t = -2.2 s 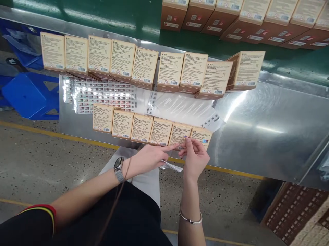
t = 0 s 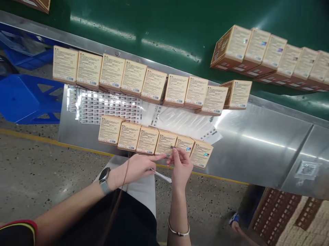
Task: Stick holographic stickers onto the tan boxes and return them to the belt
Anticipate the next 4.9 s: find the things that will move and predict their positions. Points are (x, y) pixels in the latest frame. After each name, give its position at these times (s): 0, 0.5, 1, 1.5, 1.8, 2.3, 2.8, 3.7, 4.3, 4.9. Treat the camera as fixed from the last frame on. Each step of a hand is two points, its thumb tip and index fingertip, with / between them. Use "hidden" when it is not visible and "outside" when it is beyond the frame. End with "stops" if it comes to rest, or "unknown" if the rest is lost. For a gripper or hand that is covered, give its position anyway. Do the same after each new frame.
holographic sticker sheet: (162, 176) (160, 175) (160, 169) (142, 167) (144, 169) (144, 165) (143, 163) (130, 167) (126, 169) (114, 172)
left hand: (153, 171)/(151, 176) (152, 170)/(150, 175) (157, 166)/(157, 168) (146, 161)/(144, 165) (142, 160)/(141, 164) (141, 165)/(141, 167) (141, 160)/(142, 162) (125, 166)/(123, 171) (126, 165)/(124, 170) (117, 154)/(114, 163)
right hand: (174, 148)/(173, 151) (172, 145)/(171, 148) (159, 159)/(161, 153) (152, 161)/(148, 160) (155, 153)/(154, 152) (155, 142)/(156, 144) (147, 149)/(151, 143) (138, 139)/(142, 141) (140, 135)/(149, 139) (124, 157)/(119, 153)

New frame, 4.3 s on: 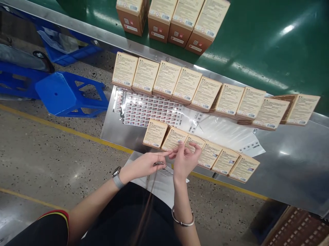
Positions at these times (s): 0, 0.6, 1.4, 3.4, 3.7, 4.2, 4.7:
holographic sticker sheet: (166, 171) (162, 174) (148, 162) outside (218, 36) (221, 56) (157, 50)
row of six tan boxes: (202, 150) (202, 150) (202, 150) outside outside stops
row of tan boxes: (164, 19) (164, 19) (164, 19) (164, 19) (164, 19) (257, 27) (196, 21)
tan box: (208, 26) (208, 26) (208, 26) (208, 26) (208, 26) (309, 37) (250, 15)
left hand: (165, 167)/(163, 172) (164, 157)/(159, 165) (142, 154)/(140, 159) outside outside outside/(221, 7) outside/(154, 13)
right hand: (184, 141)/(189, 145) (169, 161)/(166, 157) (160, 134)/(161, 139) outside outside (250, 55)/(247, 57) (220, 36)/(221, 36)

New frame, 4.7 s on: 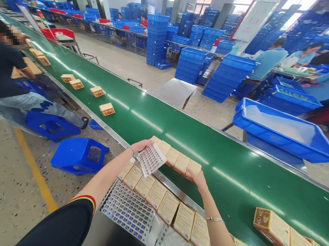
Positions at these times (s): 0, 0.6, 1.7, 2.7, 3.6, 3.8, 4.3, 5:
holographic sticker sheet: (152, 159) outside outside outside outside outside outside outside
row of tan boxes: (172, 157) (203, 233) outside stops
tan box: (193, 169) outside outside outside outside outside outside outside
left hand: (154, 141)/(155, 144) (161, 202)/(157, 205) outside outside outside outside outside outside
right hand: (187, 166)/(190, 163) outside outside outside outside outside outside outside

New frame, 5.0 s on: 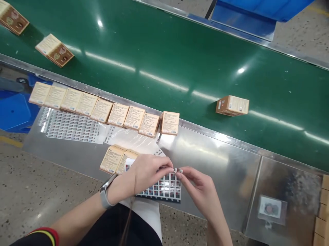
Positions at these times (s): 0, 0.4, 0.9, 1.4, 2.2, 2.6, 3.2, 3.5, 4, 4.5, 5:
holographic sticker sheet: (162, 186) (152, 171) (149, 161) (148, 161) (142, 159) (138, 158) (127, 164) (127, 165) (125, 163) (109, 158) (112, 144)
pair of tan boxes: (160, 124) (160, 124) (160, 124) (160, 124) (160, 124) (160, 124) (160, 124) (160, 124) (157, 121) (181, 111) (180, 84)
left hand: (172, 168)/(171, 172) (161, 152)/(158, 157) (163, 149)/(162, 153) (162, 149)/(160, 155) (150, 144)/(150, 148) (144, 142)/(144, 146) (140, 153)/(138, 157) (141, 154)/(138, 158) (138, 154)/(137, 158) (113, 146)/(113, 152) (118, 131)/(119, 133)
right hand: (178, 172)/(174, 175) (174, 156)/(170, 157) (180, 123)/(178, 125) (177, 122)/(184, 124) (157, 144)/(154, 141) (156, 140)/(155, 142) (157, 125)/(158, 131) (159, 126)/(165, 131) (157, 127)/(165, 127) (175, 120)/(182, 110) (125, 126)/(121, 125)

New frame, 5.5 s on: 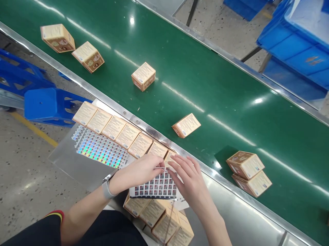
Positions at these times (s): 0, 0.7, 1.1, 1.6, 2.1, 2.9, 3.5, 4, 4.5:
holographic sticker sheet: (154, 184) (158, 192) (169, 169) (174, 172) (181, 176) (166, 179) (165, 167) (168, 169) (171, 174)
tan box: (186, 126) (191, 130) (197, 132) (205, 137) (229, 151) stops
tan box: (143, 76) (143, 76) (143, 76) (143, 76) (143, 76) (143, 76) (179, 121) (188, 124) (195, 131)
left hand: (164, 169)/(160, 176) (168, 179)/(168, 183) (181, 159)/(179, 162) (186, 162)/(184, 166) (191, 163)/(191, 166) (170, 166)/(164, 171) (171, 156)/(167, 160) (173, 158)/(169, 162) (180, 163)/(176, 167)
right hand: (172, 169)/(167, 166) (189, 136)/(208, 120) (207, 135)/(204, 135) (209, 139)/(209, 142) (198, 165)/(197, 159) (188, 164)/(185, 165) (181, 126)/(189, 112) (197, 127)/(195, 128) (201, 132)/(201, 136)

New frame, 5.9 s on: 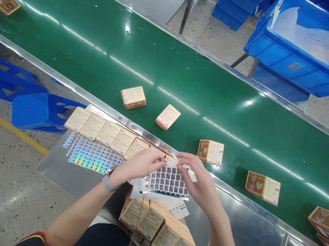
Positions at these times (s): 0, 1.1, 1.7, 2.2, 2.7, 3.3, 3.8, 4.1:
holographic sticker sheet: (166, 181) (162, 178) (170, 180) (170, 170) (168, 185) (160, 180) (165, 183) (167, 185)
tan box: (168, 117) (178, 132) (187, 138) (214, 154) stops
tan box: (133, 97) (133, 97) (133, 97) (133, 97) (173, 123) (175, 133) (182, 136) (187, 139)
left hand: (166, 164)/(157, 171) (168, 163)/(162, 169) (177, 168)/(172, 174) (170, 157)/(165, 161) (164, 175)/(161, 178) (164, 164)/(161, 169) (171, 169)/(168, 175) (174, 171)/(172, 176)
right hand: (181, 165)/(177, 166) (186, 131)/(185, 134) (199, 135)/(205, 134) (179, 159)/(175, 155) (184, 126)/(194, 118) (187, 131)/(184, 133) (189, 136)/(189, 138) (193, 137)/(196, 138)

